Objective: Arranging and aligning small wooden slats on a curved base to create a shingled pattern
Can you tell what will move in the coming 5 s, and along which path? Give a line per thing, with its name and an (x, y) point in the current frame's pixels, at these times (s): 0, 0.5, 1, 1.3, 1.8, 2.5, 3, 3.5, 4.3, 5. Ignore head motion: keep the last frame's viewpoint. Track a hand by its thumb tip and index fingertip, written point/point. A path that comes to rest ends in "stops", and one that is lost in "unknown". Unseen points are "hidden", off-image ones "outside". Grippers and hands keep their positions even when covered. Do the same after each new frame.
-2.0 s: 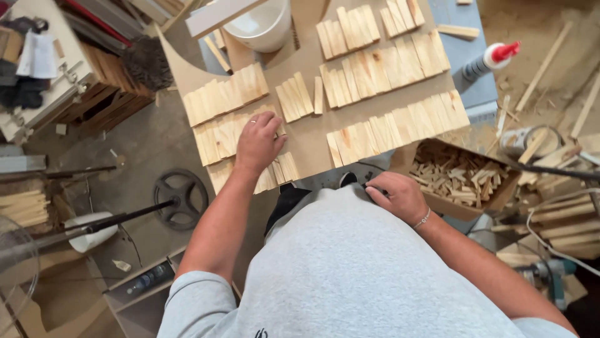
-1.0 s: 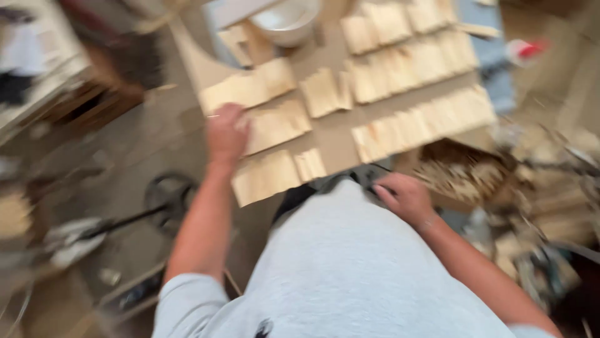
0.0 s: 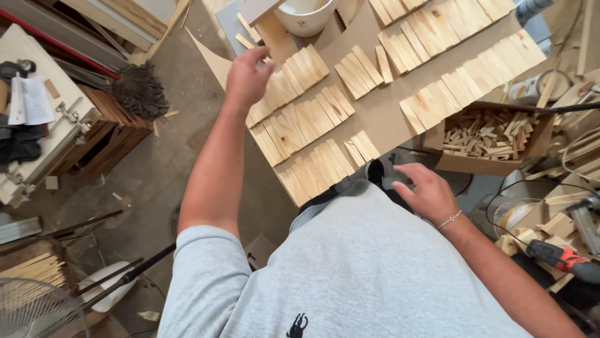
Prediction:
pale wooden slat: (290, 81) (288, 82) (371, 116) (405, 123) (398, 122) (403, 120) stops
left hand: (271, 62)/(268, 50) (301, 96)/(280, 66) (381, 140)/(368, 100) (414, 147)/(400, 104) (394, 134)/(404, 105) (401, 130)/(407, 108) (359, 136)/(358, 119) (291, 78)/(281, 62) (342, 65)/(336, 48) (384, 1)/outside
right hand: (396, 185)/(395, 169) (385, 185)/(382, 171) (398, 174)/(399, 165) (409, 163)/(408, 157) (407, 150)/(407, 139) (422, 151)/(420, 150) (408, 172)/(407, 166) (410, 173)/(409, 166) (429, 183)/(428, 178) (512, 103)/(503, 100)

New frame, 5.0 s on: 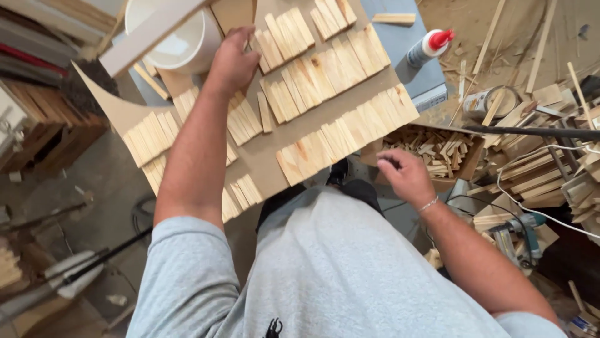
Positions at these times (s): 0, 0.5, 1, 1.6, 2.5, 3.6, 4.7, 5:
narrow wooden slat: (268, 49) (268, 49) (268, 49) (268, 45) (282, 173) (281, 168) stops
left hand: (253, 53)/(254, 27) (252, 65)/(254, 27) (278, 71)/(251, 15) (270, 59)/(264, 24) (291, 196)/(275, 156) (294, 189)/(278, 161) (268, 129)/(261, 119) (257, 65)/(252, 50)
right hand: (380, 162)/(377, 155) (379, 166)/(375, 162) (377, 161)/(374, 157) (383, 166)/(379, 162) (367, 165)/(363, 158) (366, 174)/(363, 168) (311, 56)/(309, 54) (317, 26)/(307, 17)

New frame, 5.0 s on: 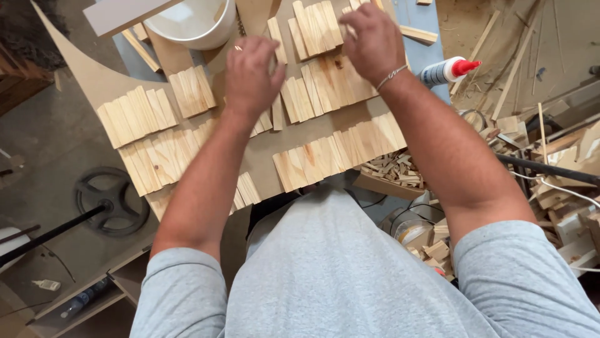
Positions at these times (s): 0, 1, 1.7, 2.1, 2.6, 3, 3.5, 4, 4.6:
bunch of pale wooden slats: (324, 25) (345, 22) (326, 32) (282, 179) (263, 180) (268, 177) stops
left hand: (282, 63)/(279, 45) (294, 54)/(299, 34) (236, 179)/(234, 167) (250, 201)/(250, 190) (243, 208)/(244, 198) (244, 201)/(242, 194) (244, 180)/(254, 173) (246, 181)/(260, 175) (248, 184)/(262, 174)
right hand: (353, 34)/(343, 21) (315, 49)/(337, 32) (322, 47)/(340, 49) (280, 211)/(294, 193) (254, 208)/(270, 201) (277, 214)/(289, 209) (268, 209)/(274, 207) (269, 204)/(273, 202) (270, 203)/(276, 204)

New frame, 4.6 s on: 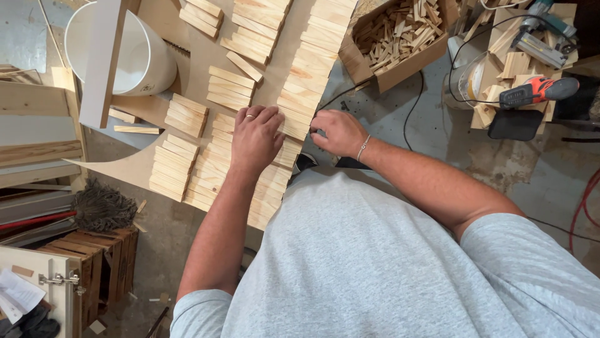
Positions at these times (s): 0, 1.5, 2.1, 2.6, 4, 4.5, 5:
thin wooden slat: hidden hidden outside outside outside (274, 68) (305, 76)
left hand: (282, 137)/(282, 117) (284, 138)/(282, 124) (289, 135)/(284, 118) (307, 124)/(301, 124) (307, 127)/(302, 128) (271, 94)/(258, 98) (291, 78)/(305, 72)
right hand: (311, 135)/(317, 132) (340, 137)/(342, 134) (350, 49)/(342, 37) outside outside (291, 47)/(275, 43) (311, 62)/(303, 45)

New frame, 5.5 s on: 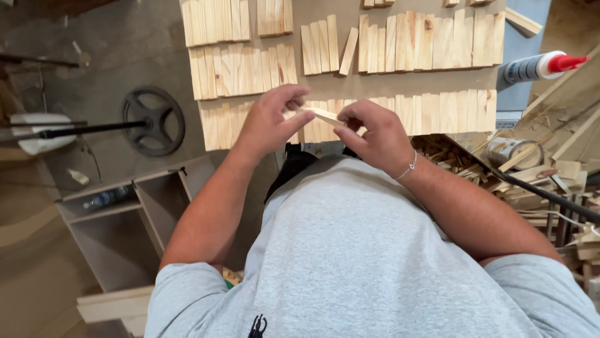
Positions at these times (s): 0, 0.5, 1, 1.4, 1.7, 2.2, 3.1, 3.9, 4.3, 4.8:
thin wooden slat: (323, 115) (315, 132) (302, 123) stops
left hand: (314, 120)/(307, 93) (300, 146)/(292, 127) (288, 143)/(282, 127) (294, 147)/(285, 132) (296, 147)/(286, 132) (296, 145)/(288, 131) (300, 145)/(293, 133) (298, 144)/(299, 128) (325, 134)/(323, 116) (361, 82)/(361, 52)
right hand: (336, 126)/(340, 118) (303, 147)/(310, 144) (285, 140)/(291, 144) (317, 153)/(326, 157) (320, 167)/(326, 171) (312, 168)/(318, 171) (320, 170)/(321, 170) (354, 161)/(356, 159) (449, 114)/(463, 107) (486, 72)/(508, 51)

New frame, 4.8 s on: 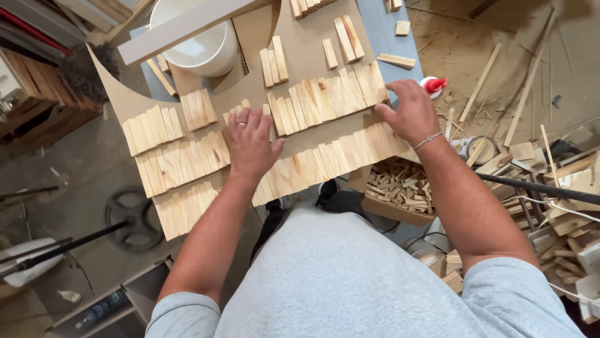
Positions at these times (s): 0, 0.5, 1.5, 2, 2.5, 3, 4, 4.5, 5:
bunch of three wooden slats: (274, 63) (274, 63) (265, 62) (252, 70) (252, 72) (137, 122) (111, 137) (128, 98) (119, 99)
pair of reddish-streaked wooden slats: (349, 38) (349, 38) (349, 38) (347, 37) (349, 34) (284, 90) (268, 99) (280, 103) (249, 115)
left hand: (281, 143)/(269, 121) (262, 116)/(256, 100) (273, 78)/(258, 76) (260, 88)/(242, 76) (256, 88)/(241, 77) (148, 141)/(136, 135) (126, 157)/(108, 151) (114, 115)/(118, 89) (125, 108)/(111, 84)
right hand: (379, 106)/(387, 86) (381, 102)/(388, 87) (362, 74)/(365, 64) (353, 52)/(361, 43) (347, 51)/(359, 42) (267, 108)/(283, 97) (243, 125)/(254, 112) (256, 125)/(266, 114) (229, 135)/(240, 123)

